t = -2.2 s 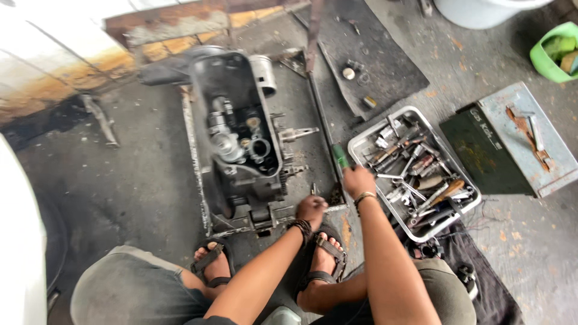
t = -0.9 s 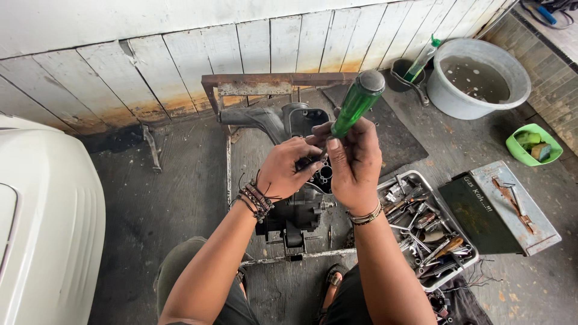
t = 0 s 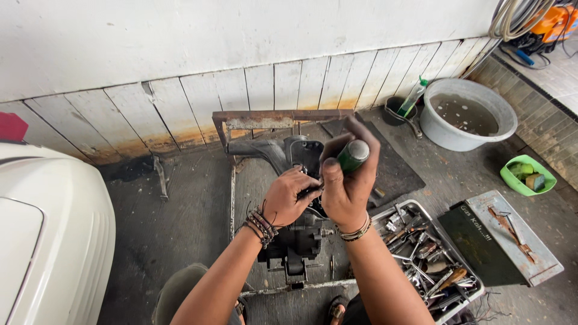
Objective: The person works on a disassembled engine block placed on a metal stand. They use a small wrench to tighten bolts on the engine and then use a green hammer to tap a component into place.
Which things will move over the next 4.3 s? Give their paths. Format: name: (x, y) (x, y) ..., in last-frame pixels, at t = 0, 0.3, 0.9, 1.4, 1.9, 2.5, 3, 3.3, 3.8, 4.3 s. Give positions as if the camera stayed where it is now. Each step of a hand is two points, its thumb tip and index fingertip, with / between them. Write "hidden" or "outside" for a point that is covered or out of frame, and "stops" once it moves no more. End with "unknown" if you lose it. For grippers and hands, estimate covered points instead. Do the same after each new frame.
green-handled screwdriver: (350, 159) (343, 162) (365, 159) (341, 159) stops
right hand: (331, 160)/(352, 120) (355, 171)/(321, 155) (335, 160)/(329, 156) (331, 172)/(332, 176) stops

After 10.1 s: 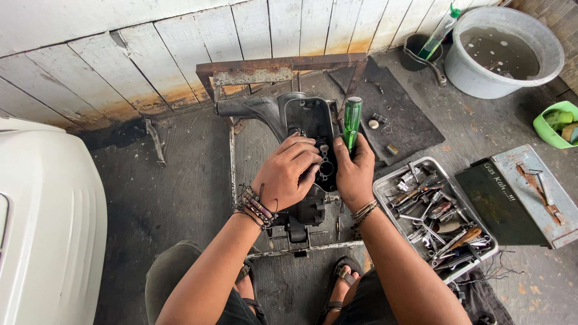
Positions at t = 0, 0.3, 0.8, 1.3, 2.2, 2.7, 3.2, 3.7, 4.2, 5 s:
green-handled screwdriver: (351, 125) (352, 124) (351, 124) (352, 124) (351, 124) (351, 124) (351, 124) (356, 122) (339, 138) (352, 127)
left hand: (318, 163)/(321, 162) (321, 167)/(322, 158) (320, 162)/(320, 158) (321, 164)/(320, 159) (320, 164)/(322, 158) (321, 165)/(324, 156) (322, 163)/(321, 159) (319, 155)/(321, 151) (300, 143)/(307, 137) (309, 151)/(313, 146)
right hand: (338, 140)/(338, 146) (337, 140)/(338, 146) (338, 140)/(337, 146) (337, 140)/(337, 146) (338, 139)/(338, 146) (338, 139)/(338, 145) (338, 139)/(338, 147) (339, 137)/(340, 141) (324, 155)/(325, 155) (338, 145)/(337, 156)

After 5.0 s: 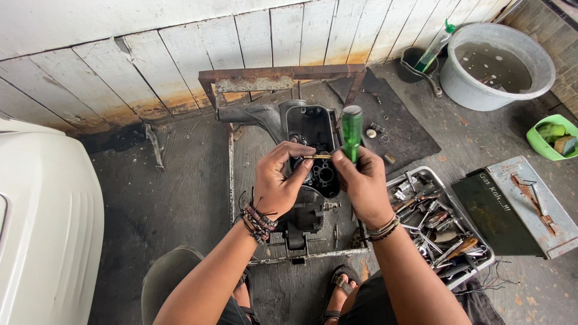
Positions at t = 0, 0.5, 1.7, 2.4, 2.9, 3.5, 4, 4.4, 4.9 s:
green-handled screwdriver: (351, 135) (348, 141) (366, 144) (374, 155) (383, 151) (383, 150) (373, 144) (379, 127) (362, 120)
small brass carburetor jet: (317, 156) (321, 159) (355, 177) (347, 241) (328, 240) (330, 234) stops
left hand: (309, 157)/(313, 152) (312, 153)/(318, 155) (337, 172)/(341, 169) (343, 247)/(339, 245) (320, 243)/(318, 246) (325, 239)/(323, 240) (340, 243)/(336, 241) (379, 259)/(382, 254) (296, 172)/(301, 156)
right hand: (338, 152)/(336, 162) (328, 159)/(328, 164) (351, 156)/(348, 176) (373, 166)/(375, 182) (381, 163)/(379, 177) (382, 165)/(380, 177) (372, 158)/(370, 168) (368, 144)/(371, 158) (357, 141)/(354, 141)

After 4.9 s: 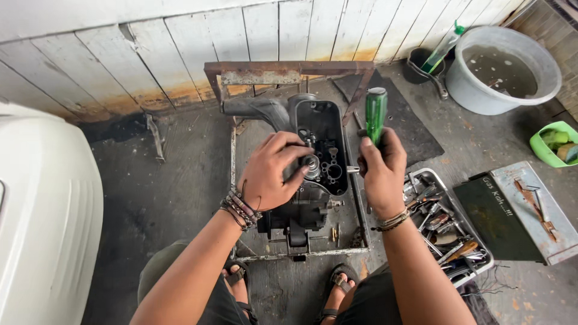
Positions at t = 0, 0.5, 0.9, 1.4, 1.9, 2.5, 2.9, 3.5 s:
green-handled screwdriver: (375, 117) (414, 157) (369, 162) (372, 173) (360, 180) (357, 171) (351, 173) (378, 182)
left hand: (306, 167)/(311, 152) (313, 181)/(319, 160) (321, 181)/(322, 170) (322, 178)/(319, 176) (325, 177)/(316, 175) (324, 178)/(322, 167) (324, 175)/(319, 167) (327, 181)/(325, 171)
right hand: (369, 138)/(365, 138) (382, 173)/(382, 139) (352, 177)/(345, 143) (346, 186)/(340, 159) (313, 167)/(321, 157) (317, 171)/(329, 156) (308, 193)/(310, 186) (323, 194)/(317, 177)

